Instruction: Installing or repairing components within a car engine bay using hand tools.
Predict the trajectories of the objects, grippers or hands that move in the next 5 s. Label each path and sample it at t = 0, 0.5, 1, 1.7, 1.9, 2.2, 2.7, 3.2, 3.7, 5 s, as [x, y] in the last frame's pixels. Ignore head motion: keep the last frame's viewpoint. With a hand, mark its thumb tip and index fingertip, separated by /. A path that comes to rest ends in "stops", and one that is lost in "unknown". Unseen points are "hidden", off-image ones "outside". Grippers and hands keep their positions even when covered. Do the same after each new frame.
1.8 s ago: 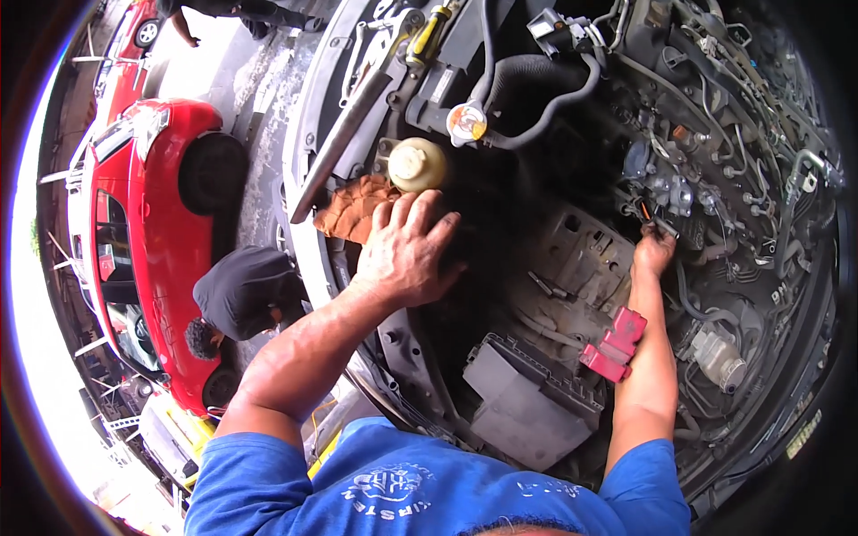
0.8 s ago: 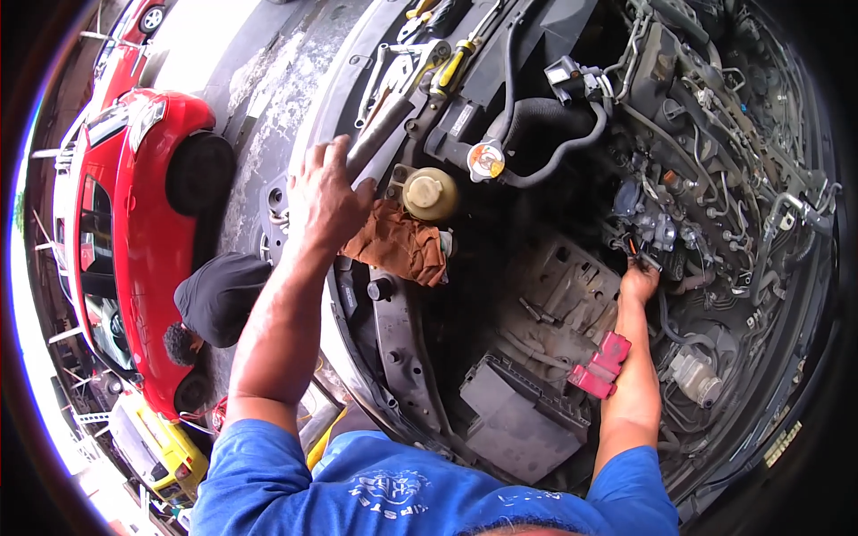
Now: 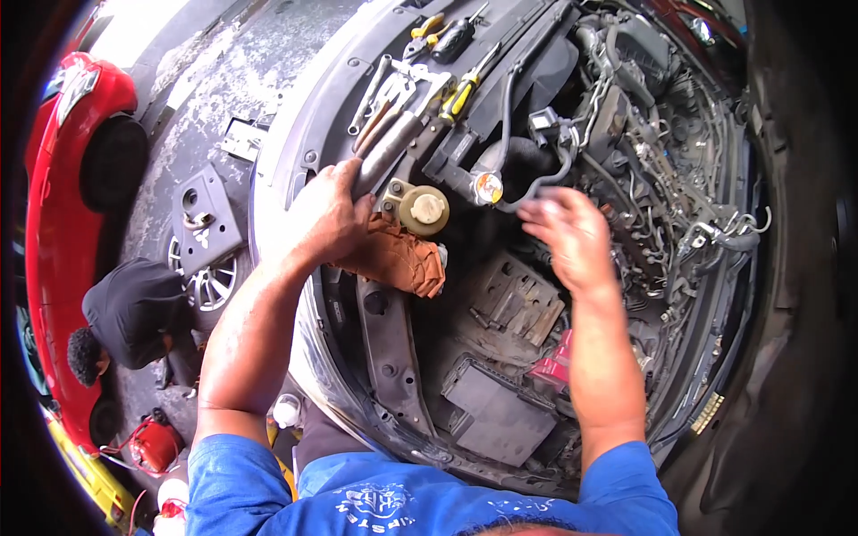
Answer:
ratchet wrench with gray grip: [425, 105] [449, 124] [530, 151] [481, 318] [559, 325] [591, 321] [583, 297] [557, 291] [552, 280] hidden
long metal pipe: [383, 157] [360, 197] [334, 181] [375, 156] stops
short chrome extension with socket: [414, 72] [433, 89] [538, 66] [448, 235] [356, 111] hidden hidden hidden hidden hidden
left hand: [369, 196]/[358, 160] [357, 253]/[346, 205] [334, 232]/[317, 191] [418, 233]/[440, 202] [347, 141]/[347, 115] [341, 143]/[334, 118] [574, 294]/[569, 278] [572, 300]/[577, 291] [572, 287]/[576, 279] [609, 300]/[611, 296]
right hand: [552, 199]/[545, 192] [469, 83]/[448, 89] [594, 90]/[566, 89] [517, 268]/[498, 261] [599, 290]/[589, 269] [639, 312]/[638, 301] [620, 307]/[625, 294] [556, 297]/[566, 287] [554, 284]/[558, 282] [551, 272]/[551, 270]

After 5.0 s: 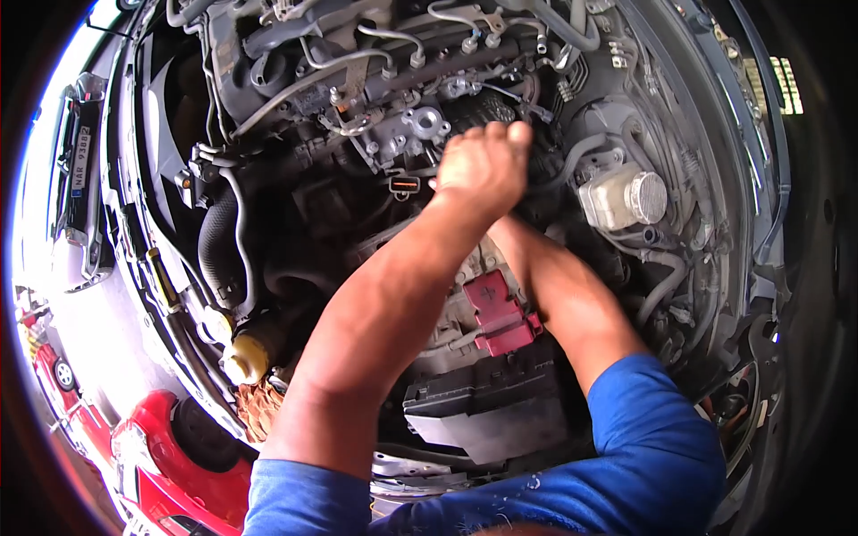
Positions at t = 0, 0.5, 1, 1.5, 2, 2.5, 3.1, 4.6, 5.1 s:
ratchet wrench with gray grip: hidden [486, 157] [503, 155] [487, 173] [488, 153] [506, 167] [489, 159] [476, 162] [470, 167]
left hand: [503, 153]/[502, 142] [419, 213]/[406, 192] [460, 174]/[454, 188] [456, 156]/[441, 155] [444, 161]/[430, 171] [470, 155]/[453, 165] [454, 161]/[436, 169] [440, 159]/[422, 171] [435, 156]/[427, 164]
right hand: [445, 173]/[447, 166] [436, 178]/[448, 169] [456, 171]/[452, 169] [459, 177]/[456, 163] [456, 174]/[459, 165] [474, 173]/[477, 160] [454, 177]/[458, 157] [448, 179]/[451, 160] [445, 177]/[450, 159]

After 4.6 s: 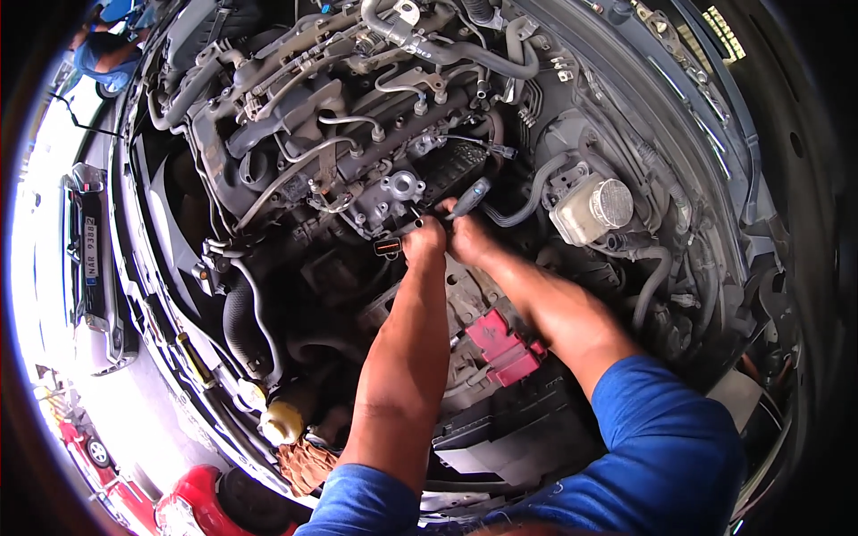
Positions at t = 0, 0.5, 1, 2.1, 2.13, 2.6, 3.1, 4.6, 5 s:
ratchet wrench with gray grip: [461, 208] [456, 214] [438, 223] [450, 222] [462, 212] [456, 217] [451, 214] hidden hidden
left hand: [427, 212]/[414, 226] [422, 210]/[417, 219] [431, 262]/[421, 249] [446, 234]/[422, 214] [447, 234]/[421, 214] [445, 233]/[420, 213] [444, 231]/[418, 209] [460, 196]/[452, 177] [488, 179]/[478, 170]
right hand: [438, 230]/[438, 211] [435, 228]/[435, 211] [426, 235]/[432, 222] [435, 218]/[442, 214] [435, 219]/[442, 214] [437, 216]/[448, 217] [442, 214]/[446, 217] [424, 216]/[419, 201] [428, 223]/[426, 215]

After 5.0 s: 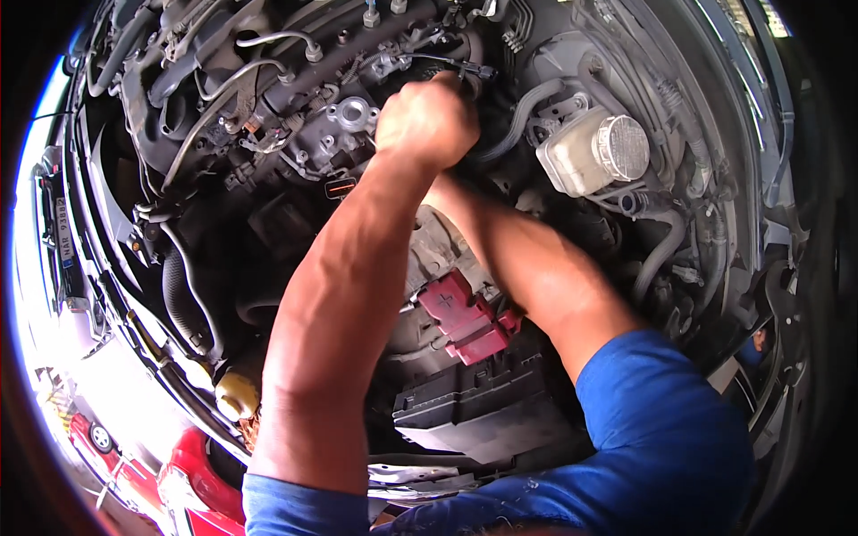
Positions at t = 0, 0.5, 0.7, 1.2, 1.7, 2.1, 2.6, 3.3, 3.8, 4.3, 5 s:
ratchet wrench with gray grip: hidden [372, 171] hidden hidden hidden hidden hidden [367, 194] [367, 206] [346, 219] [371, 279]
long chrome extension bar with socket: hidden hidden hidden hidden hidden hidden hidden [371, 154] [370, 156] [373, 174] [405, 200]
left hand: [449, 112]/[438, 101] [377, 169]/[365, 150] [399, 157]/[359, 97] [384, 127]/[384, 107] [397, 127]/[394, 105] [409, 112]/[412, 96] [421, 125]/[408, 103] [389, 187]/[370, 181] [382, 208]/[369, 195] [341, 227]/[335, 212] [345, 299]/[351, 283]
right hand: [385, 163]/[384, 154] [377, 174]/[385, 166] [370, 171]/[373, 161] [367, 165]/[374, 162] [371, 164]/[368, 156] [371, 157]/[372, 145] [365, 165]/[372, 143] [379, 179]/[389, 172] [375, 186]/[390, 176] [379, 222]/[397, 195] [424, 242]/[431, 247]

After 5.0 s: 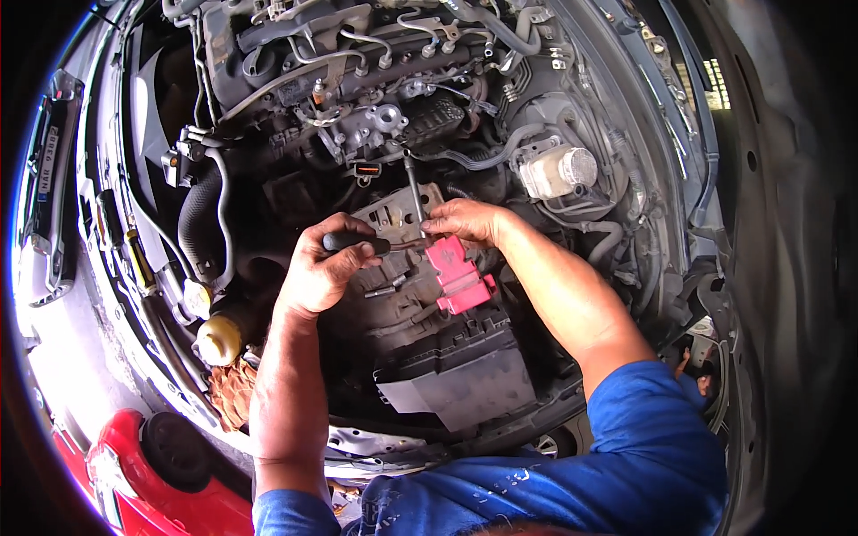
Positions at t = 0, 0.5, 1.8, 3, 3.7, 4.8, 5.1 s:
ratchet wrench with gray grip: [381, 245] [448, 204] [452, 185] [447, 182] stops
long chrome extension bar with socket: [414, 192] [473, 139] [478, 125] [480, 121] stops
left hand: [371, 244]/[374, 236] [442, 214]/[442, 199] [452, 193]/[451, 177] [440, 192]/[429, 174] [435, 190]/[427, 173] stops
right hand: [424, 228]/[426, 236] [484, 171]/[482, 177] [487, 149]/[489, 152] [492, 143]/[489, 147] stops

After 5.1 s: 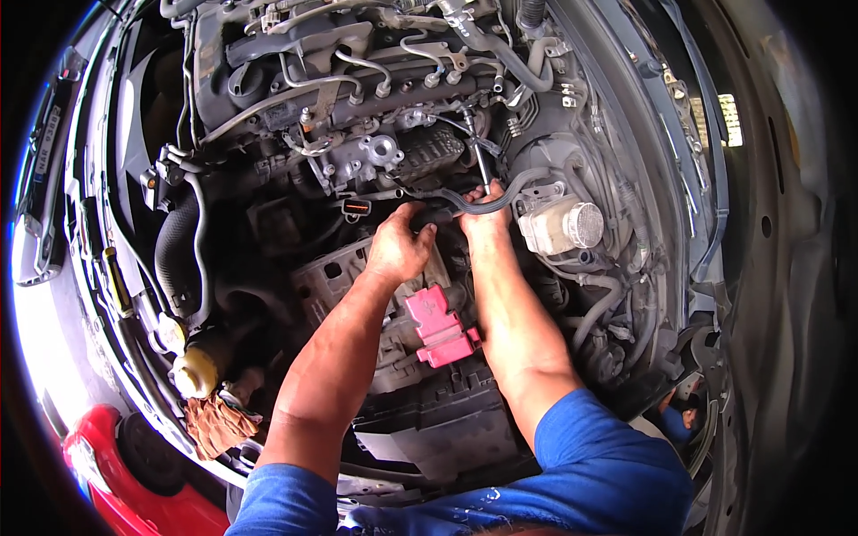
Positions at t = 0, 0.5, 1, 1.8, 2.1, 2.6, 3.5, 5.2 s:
ratchet wrench with gray grip: [440, 214] [438, 215] [439, 213] [435, 218] [437, 217] [459, 248] [458, 375] [417, 265]
long chrome extension bar with socket: [479, 153] [476, 152] [476, 151] [476, 153] [473, 176] [447, 218] [391, 293] hidden
left hand: [427, 228]/[415, 207] [426, 229]/[413, 206] [426, 227]/[413, 206] [417, 230]/[405, 211] [409, 229]/[399, 213] [336, 229]/[333, 217] [373, 301]/[366, 282] [145, 370]/[145, 370]
right hand: [490, 178]/[486, 184] [491, 176]/[484, 184] [495, 174]/[486, 181] [489, 181]/[488, 184] [493, 192]/[488, 187] [506, 208]/[493, 214] [444, 274]/[413, 282] [343, 335]/[353, 326]

